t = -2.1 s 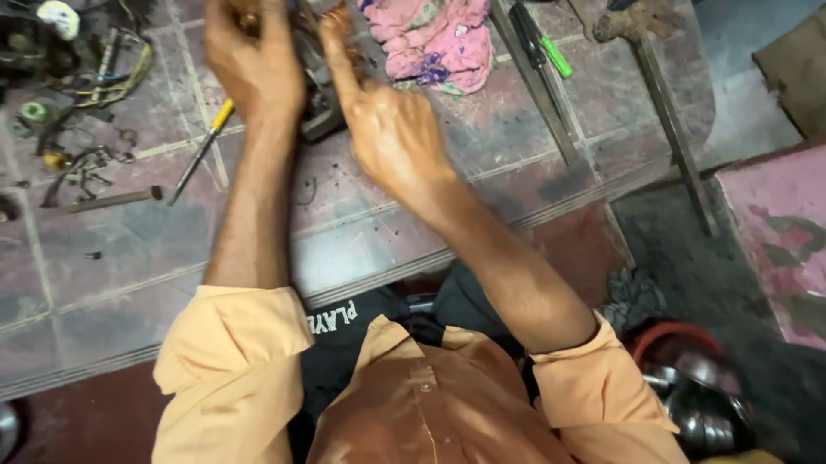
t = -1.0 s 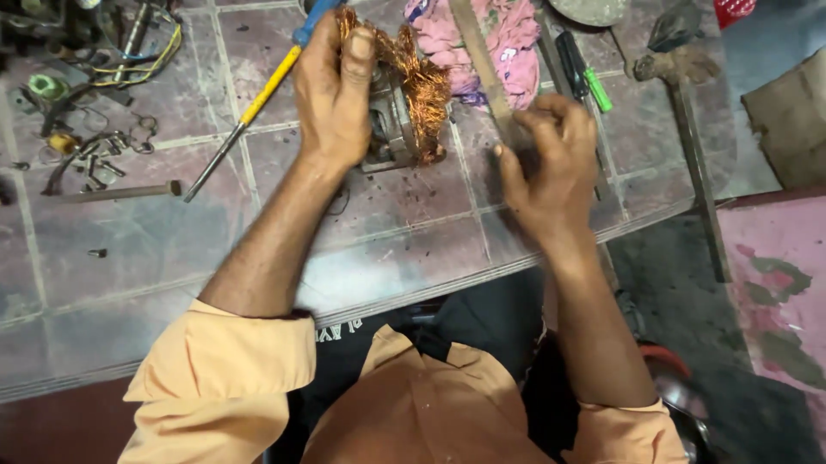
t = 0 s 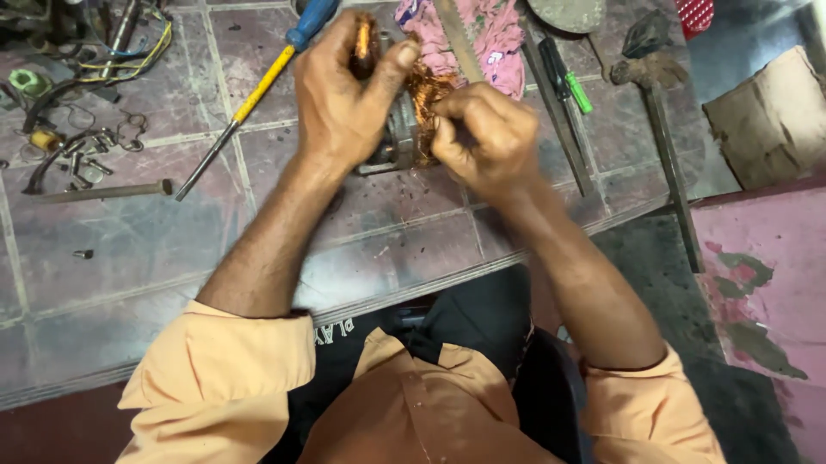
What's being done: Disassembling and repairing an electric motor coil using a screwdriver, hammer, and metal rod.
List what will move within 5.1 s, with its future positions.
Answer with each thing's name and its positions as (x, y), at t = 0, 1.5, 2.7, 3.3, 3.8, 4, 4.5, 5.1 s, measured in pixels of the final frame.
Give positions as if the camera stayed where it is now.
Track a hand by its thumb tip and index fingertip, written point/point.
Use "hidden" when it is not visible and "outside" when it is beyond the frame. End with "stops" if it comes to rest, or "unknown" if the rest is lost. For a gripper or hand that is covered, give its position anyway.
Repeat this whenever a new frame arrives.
electric motor with copper coil: (403, 101) (400, 97) (386, 97) (403, 87) (408, 81) stops
screwdriver with blue handle and yellow shaft: (261, 88) (261, 88) (261, 88) (261, 88) (289, 58) (282, 54) (576, 192) (236, 101)
screwdriver with black handle: (563, 93) (563, 93) (563, 93) (563, 93) (563, 93) (563, 93) (563, 93) (586, 77)
left hand: (417, 45)/(370, 53) (394, 47)/(362, 56) (385, 59)/(349, 52) (411, 100)/(369, 62) (307, 85)/(272, 57) (280, 63)/(263, 59) (506, 201)/(518, 189) (229, 115)/(222, 107)
right hand: (441, 115)/(445, 110) (435, 153)/(446, 148) (458, 126)/(480, 79) (445, 134)/(469, 84) (504, 120)/(532, 86) (507, 119)/(537, 87) (596, 222)/(623, 157) (592, 80)/(605, 69)

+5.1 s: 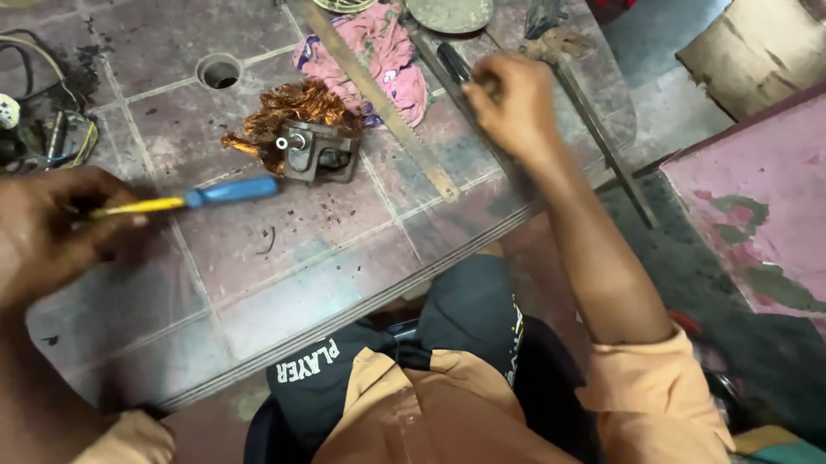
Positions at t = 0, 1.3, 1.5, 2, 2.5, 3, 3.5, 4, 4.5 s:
electric motor with copper coil: (305, 131) (324, 174) (334, 198) (332, 206) (331, 193) (302, 167) (303, 163) (310, 167) (314, 170)
screwdriver with blue handle and yellow shaft: (136, 206) (95, 185) stops
screwdriver with black handle: (465, 80) (457, 163) (465, 181) (446, 199) (406, 198) (378, 197) (374, 191) (384, 115) (439, 155)
left hand: (137, 218)/(131, 213) (331, 210)/(314, 127) (334, 236)/(327, 134) (341, 256)/(329, 166) (352, 231)/(324, 159) (345, 186)/(296, 142) (341, 181)/(282, 132) (338, 193)/(298, 128) (336, 202)/(298, 130)
right hand: (471, 81)/(478, 67) (485, 177)/(474, 135) (488, 196)/(465, 168) (465, 213)/(445, 187) (452, 228)/(422, 203) (392, 221)/(373, 179) (382, 220)/(373, 176) (407, 136)/(382, 106) (453, 173)/(438, 145)

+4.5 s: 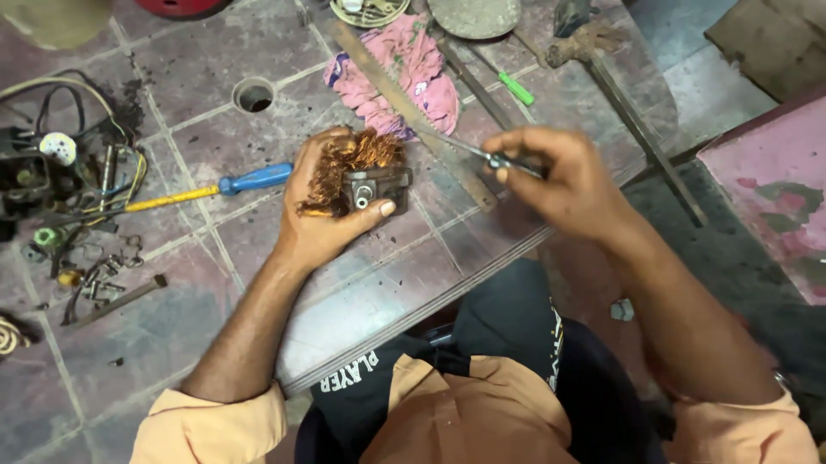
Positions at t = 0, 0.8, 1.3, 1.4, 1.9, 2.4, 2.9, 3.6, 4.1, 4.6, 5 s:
electric motor with copper coil: (361, 177) (364, 180) (351, 181) (345, 179) (355, 176) (355, 194) (351, 219) (350, 185) (363, 182) (344, 187) (332, 193)
screwdriver with black handle: (488, 156) (424, 199) (442, 171) (445, 166) (464, 136) (462, 169) (417, 223) (400, 179) (400, 179) (402, 179) (415, 170)
left hand: (387, 208)/(348, 139) (403, 201)/(346, 149) (392, 194)/(346, 148) (384, 185)/(348, 147) (394, 203)/(335, 134) (360, 253)/(357, 163) (298, 291)/(301, 161) (348, 227)/(340, 193) (348, 213)/(341, 207) (312, 198)/(304, 183) (338, 230)/(308, 154)
right hand: (505, 174)/(489, 146) (432, 224)/(426, 186) (399, 202)/(381, 162) (384, 214)/(370, 179) (480, 156)/(468, 82) (438, 206)/(438, 167) (371, 249)/(375, 189) (375, 215)/(377, 149) (373, 215)/(376, 148) (372, 213)/(376, 149) (394, 206)/(400, 155)

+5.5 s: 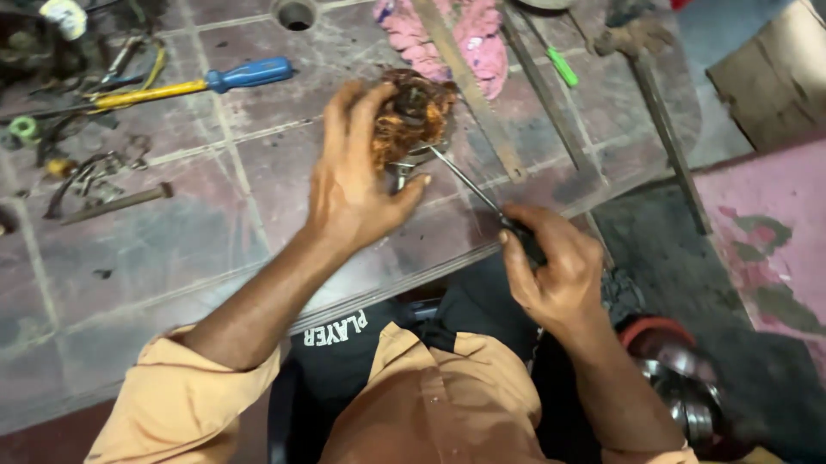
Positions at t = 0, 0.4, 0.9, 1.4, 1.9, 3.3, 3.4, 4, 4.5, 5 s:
electric motor with copper coil: (408, 120) (403, 121) (401, 125) (398, 122) (384, 116) (400, 131) (401, 127) (397, 132) (397, 120) (363, 118)
screwdriver with black handle: (501, 217) (490, 208) (487, 208) (467, 208) (443, 197) (532, 180) (524, 182) (487, 176) (505, 165) (495, 167)
left hand: (419, 177)/(383, 86) (424, 182)/(373, 68) (421, 184)/(371, 70) (402, 179)/(368, 68) (403, 176)/(360, 71) (424, 176)/(378, 91) (413, 159)/(378, 96) (311, 129)/(302, 115) (412, 158)/(400, 122) (350, 144)/(358, 129)
right hand: (511, 228)/(516, 205) (502, 229)/(499, 201) (498, 229)/(492, 202) (474, 235)/(470, 203) (451, 213)/(454, 183) (533, 197)/(542, 171) (523, 201)/(531, 177) (484, 195)/(494, 169) (498, 188)/(509, 159) (486, 192)/(497, 163)

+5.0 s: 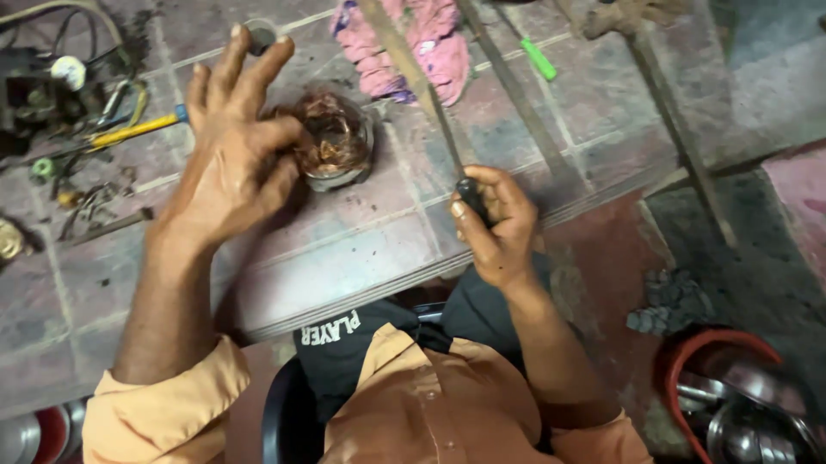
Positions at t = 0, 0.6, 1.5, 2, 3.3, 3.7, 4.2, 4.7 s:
electric motor with copper coil: (330, 137) (322, 138) (338, 132) (342, 133) (347, 153) (352, 152) (342, 152) (335, 174)
screwdriver with black handle: (462, 178) (451, 182) (369, 115) (384, 115) (403, 249) (410, 243) (422, 239) (437, 246)
left hand: (296, 166)/(304, 152) (315, 179)/(293, 146) (314, 154)/(304, 139) (313, 149)/(307, 99) (320, 163)/(340, 94) (331, 164)/(341, 114) (339, 180)/(316, 101) (307, 206)/(316, 108)
right hand: (454, 205)/(464, 173) (449, 205)/(458, 175) (351, 144)/(357, 113) (366, 151)/(371, 114) (429, 268)/(419, 244) (433, 256)/(428, 233) (440, 255)/(441, 233) (456, 261)/(457, 239)

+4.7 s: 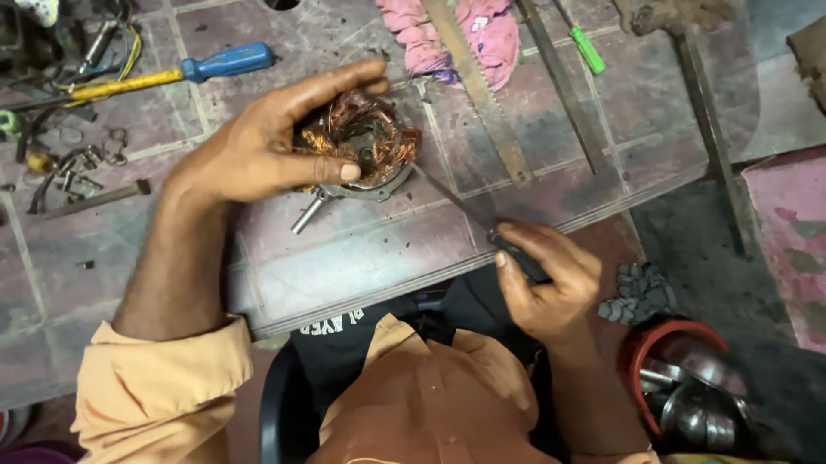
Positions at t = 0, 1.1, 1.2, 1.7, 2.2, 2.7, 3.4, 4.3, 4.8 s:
electric motor with copper coil: (365, 146) (346, 155) (335, 154) (311, 145) (308, 140) (337, 137) (366, 122) (352, 127) (346, 137)
screwdriver with black handle: (492, 232) (503, 192) (478, 190) (445, 185) (497, 186) (512, 114) (523, 120) stops
rusty flat saw blade: (476, 84) (476, 84) (476, 84) (476, 84) (476, 84) (476, 84) (476, 84) (476, 84) (474, 47)
left hand: (352, 179)/(373, 68) (351, 176)/(384, 105) (344, 175)/(379, 105) (299, 136)/(348, 68) (310, 146)/(349, 72) (355, 153)/(368, 63) (390, 157)/(363, 126) (358, 148)/(326, 59) (357, 187)/(288, 77)
right hand: (504, 248)/(510, 226) (518, 213)/(495, 196) (517, 208)/(482, 190) (455, 201)/(448, 163) (503, 201)/(492, 167) (500, 147)/(514, 103) (378, 136)/(376, 69) (388, 123)/(388, 62) (517, 146)/(522, 115)

